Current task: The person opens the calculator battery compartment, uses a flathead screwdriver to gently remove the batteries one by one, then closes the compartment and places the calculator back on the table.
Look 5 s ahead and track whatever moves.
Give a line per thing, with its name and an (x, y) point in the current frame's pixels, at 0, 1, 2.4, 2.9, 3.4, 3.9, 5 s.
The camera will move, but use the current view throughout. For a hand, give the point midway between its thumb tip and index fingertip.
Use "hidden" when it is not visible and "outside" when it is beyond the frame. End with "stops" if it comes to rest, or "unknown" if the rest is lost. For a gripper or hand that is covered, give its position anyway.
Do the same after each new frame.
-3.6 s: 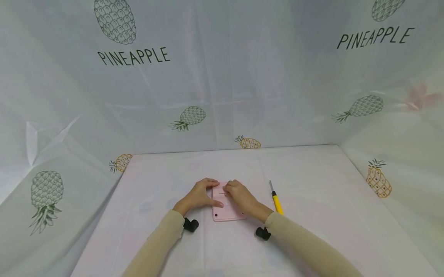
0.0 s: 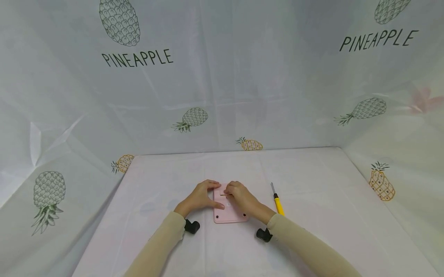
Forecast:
small pink battery cover: (223, 192) (224, 192) (226, 191) (226, 191) (228, 191) (232, 190) (238, 189)
right hand: (226, 197) (226, 197) (227, 195) (227, 195) (228, 194) (231, 194) (238, 192)

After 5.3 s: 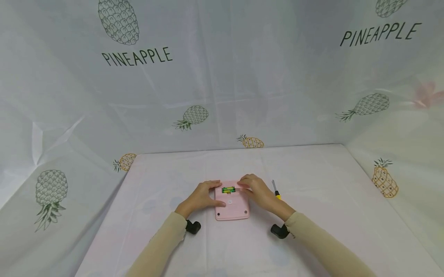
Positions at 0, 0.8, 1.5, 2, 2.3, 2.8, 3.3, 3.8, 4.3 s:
small pink battery cover: (241, 186) (247, 185) (255, 185) (260, 184) (263, 183) (272, 182) (280, 182) (287, 183) (292, 185)
right hand: (241, 190) (247, 189) (254, 188) (258, 187) (262, 187) (271, 186) (281, 186) (287, 187) (293, 189)

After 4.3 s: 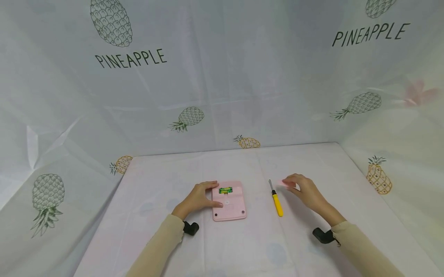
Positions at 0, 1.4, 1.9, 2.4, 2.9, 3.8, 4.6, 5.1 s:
small pink battery cover: (288, 184) (296, 193) (299, 196) stops
right hand: (289, 188) (300, 197) (301, 200) (302, 201) (301, 201) (300, 200) (296, 194) (292, 192)

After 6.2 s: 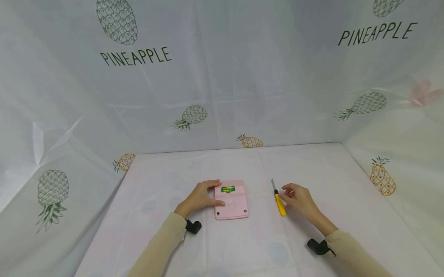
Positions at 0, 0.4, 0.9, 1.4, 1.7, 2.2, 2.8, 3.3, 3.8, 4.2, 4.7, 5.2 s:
yellow-handled flathead screwdriver: (277, 198) (277, 198) (278, 198) (278, 198) (278, 198) (279, 195) (280, 194) (280, 194) (279, 194) (277, 195) (272, 197) (268, 197)
right hand: (284, 195) (282, 197) (281, 199) (280, 201) (281, 201) (283, 199) (283, 197) (283, 197) (281, 196) (279, 197) (273, 199) (269, 201)

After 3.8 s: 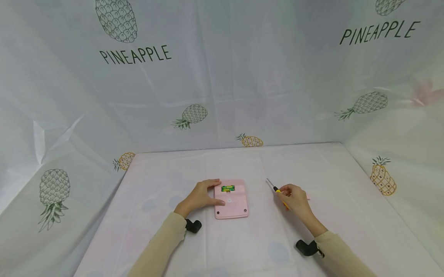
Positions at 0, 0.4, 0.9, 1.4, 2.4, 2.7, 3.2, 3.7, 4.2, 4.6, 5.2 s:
yellow-handled flathead screwdriver: (279, 193) (277, 194) (272, 196) (268, 197) (256, 199) (252, 200) (246, 201) (243, 201) (240, 200) (238, 201) (237, 202)
right hand: (281, 195) (279, 196) (273, 198) (269, 200) (256, 205) (253, 206) (247, 206) (244, 205) (241, 205) (237, 205) (237, 207)

